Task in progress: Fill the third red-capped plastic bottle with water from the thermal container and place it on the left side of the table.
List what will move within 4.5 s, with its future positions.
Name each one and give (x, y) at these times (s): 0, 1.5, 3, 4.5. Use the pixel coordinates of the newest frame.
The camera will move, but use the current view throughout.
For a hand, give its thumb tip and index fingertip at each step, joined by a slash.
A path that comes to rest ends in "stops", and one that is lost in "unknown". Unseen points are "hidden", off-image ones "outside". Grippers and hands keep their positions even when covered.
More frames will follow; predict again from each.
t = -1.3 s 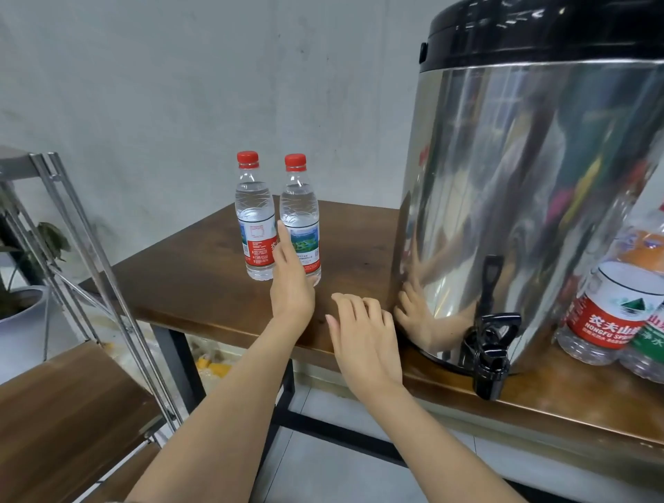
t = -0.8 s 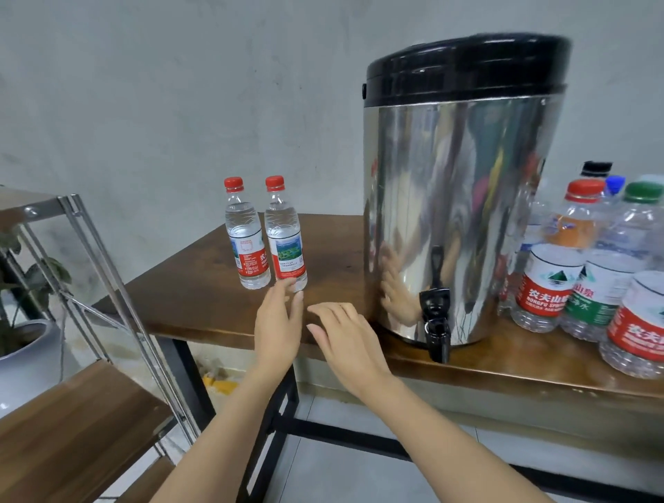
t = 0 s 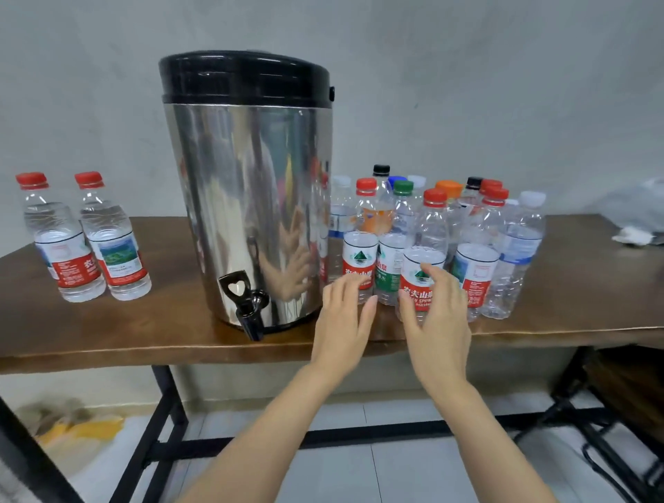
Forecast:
clear plastic bottle with red and white label: (424, 259) (327, 346) (271, 422) (262, 407)
red bottle cap: (435, 196) (319, 269) (346, 324) hidden
black tap lever: (236, 287) (236, 287) (236, 287) (248, 316)
left hand: (373, 295)/(368, 277) (357, 355)/(315, 312) (293, 417)/(260, 377) (288, 405)/(244, 356)
right hand: (407, 290)/(424, 266) (359, 336)/(358, 306) (338, 335)/(336, 317) (232, 326)/(262, 314)

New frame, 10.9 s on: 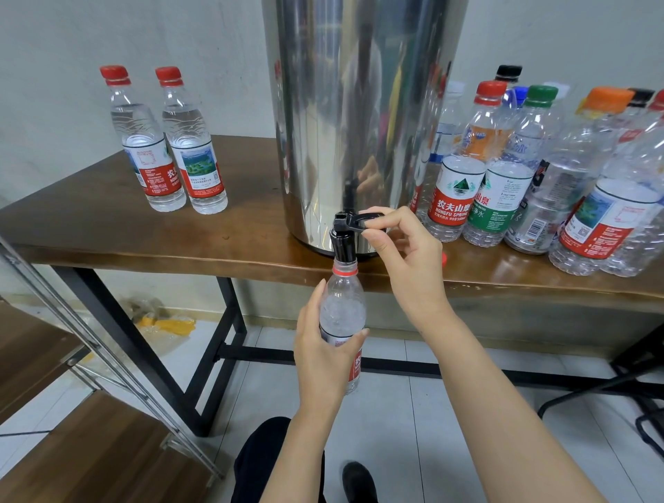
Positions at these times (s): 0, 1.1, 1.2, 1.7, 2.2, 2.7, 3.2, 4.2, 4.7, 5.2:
clear plastic bottle with red and white label: (342, 330) (342, 328) (342, 326) (341, 327) (345, 331) (376, 348) (403, 348) (224, 273) (199, 172) (230, 150)
red bottle cap: (444, 258) (444, 258) (444, 258) (444, 258) (444, 258) (454, 241) (460, 280) (175, 163) (171, 81) (213, 75)
black tap lever: (363, 221) (359, 227) (351, 225) (336, 201) stops
left hand: (367, 333)/(325, 281) (367, 332)/(328, 282) (365, 332)/(328, 282) (365, 333)/(328, 282) (369, 335)/(331, 287) (398, 353)/(367, 293) (423, 357)/(396, 288) (266, 273)/(202, 207) (201, 163)/(145, 118) (208, 192)/(130, 170)
right hand: (366, 227)/(366, 225) (374, 230)/(365, 226) (370, 223)/(362, 220) (335, 188)/(330, 179) (423, 256)/(427, 240) (437, 250)/(431, 228) (429, 273)/(404, 253) (287, 235)/(277, 195) (192, 209)/(225, 167) (220, 184)/(255, 147)

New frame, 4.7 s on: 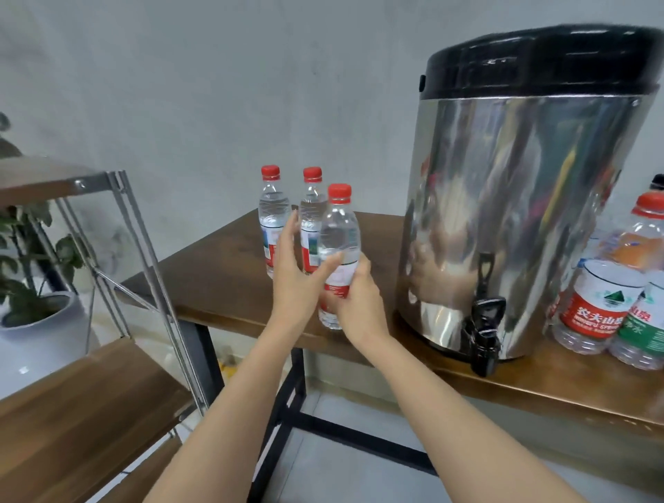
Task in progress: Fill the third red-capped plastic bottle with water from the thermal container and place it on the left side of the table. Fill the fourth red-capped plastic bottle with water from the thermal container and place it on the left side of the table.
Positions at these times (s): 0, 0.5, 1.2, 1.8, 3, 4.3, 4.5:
clear plastic bottle with red and white label: (338, 261) (351, 236) stops
clear plastic bottle with red and white label: (608, 282) (608, 282) (608, 282) (608, 282) (605, 417) (469, 452) (468, 451)
red bottle cap: (339, 192) (353, 176) stops
red bottle cap: (652, 201) (652, 201) (652, 201) (652, 201) outside (581, 380) (610, 396)
left hand: (338, 252)/(299, 213) (320, 267)/(259, 243) (344, 317)/(340, 298) (633, 365)/(627, 338) outside/(610, 354) (507, 440)/(459, 382) (505, 441)/(457, 381)
right hand: (317, 289)/(349, 252) (334, 261)/(369, 230) (374, 329)/(369, 309) outside (646, 349)/(643, 313) (565, 376)/(565, 355) (555, 332)/(554, 308)

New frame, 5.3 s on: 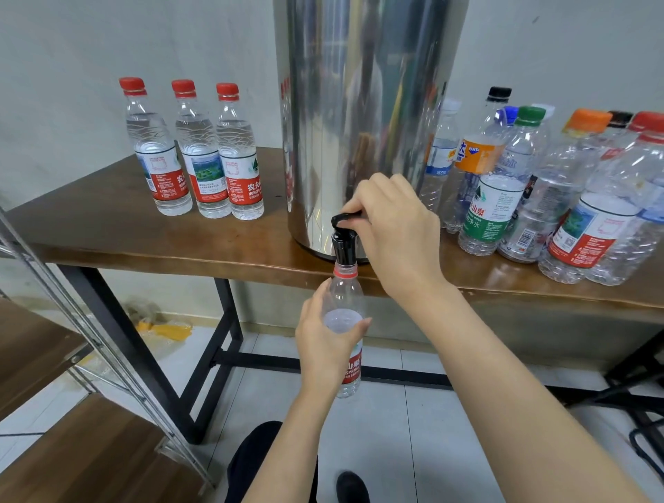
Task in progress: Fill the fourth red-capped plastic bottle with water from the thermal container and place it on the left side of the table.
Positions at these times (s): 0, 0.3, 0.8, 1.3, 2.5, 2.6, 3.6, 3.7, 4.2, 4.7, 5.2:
black tap lever: (348, 220) (349, 243) (358, 228) (364, 228) stops
right hand: (345, 212)/(357, 214) (345, 248)/(359, 248) (368, 235)/(368, 230) stops

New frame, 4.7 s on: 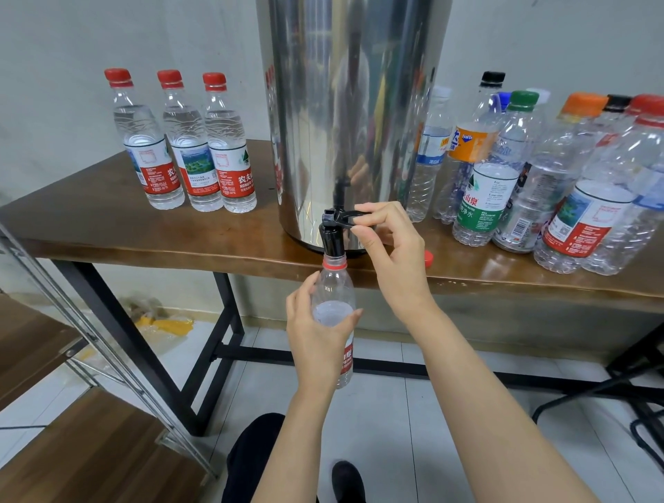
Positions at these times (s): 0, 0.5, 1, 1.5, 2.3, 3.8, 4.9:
clear plastic bottle with red and white label: (334, 323) (333, 323) (334, 323) (334, 322) (335, 322) (334, 321) (339, 335)
black tap lever: (352, 218) (352, 217) (351, 217) (351, 218) (352, 217) (333, 217) (324, 201)
left hand: (362, 311)/(321, 271) (362, 310)/(321, 270) (362, 311)/(321, 271) (362, 311)/(322, 271) (361, 311)/(322, 274) (361, 311)/(324, 272) (366, 328)/(334, 288)
right hand: (357, 224)/(354, 223) (358, 223)/(354, 222) (357, 224)/(354, 223) (356, 224)/(354, 221) (357, 223)/(355, 222) (339, 208)/(338, 207) (404, 258)/(407, 242)

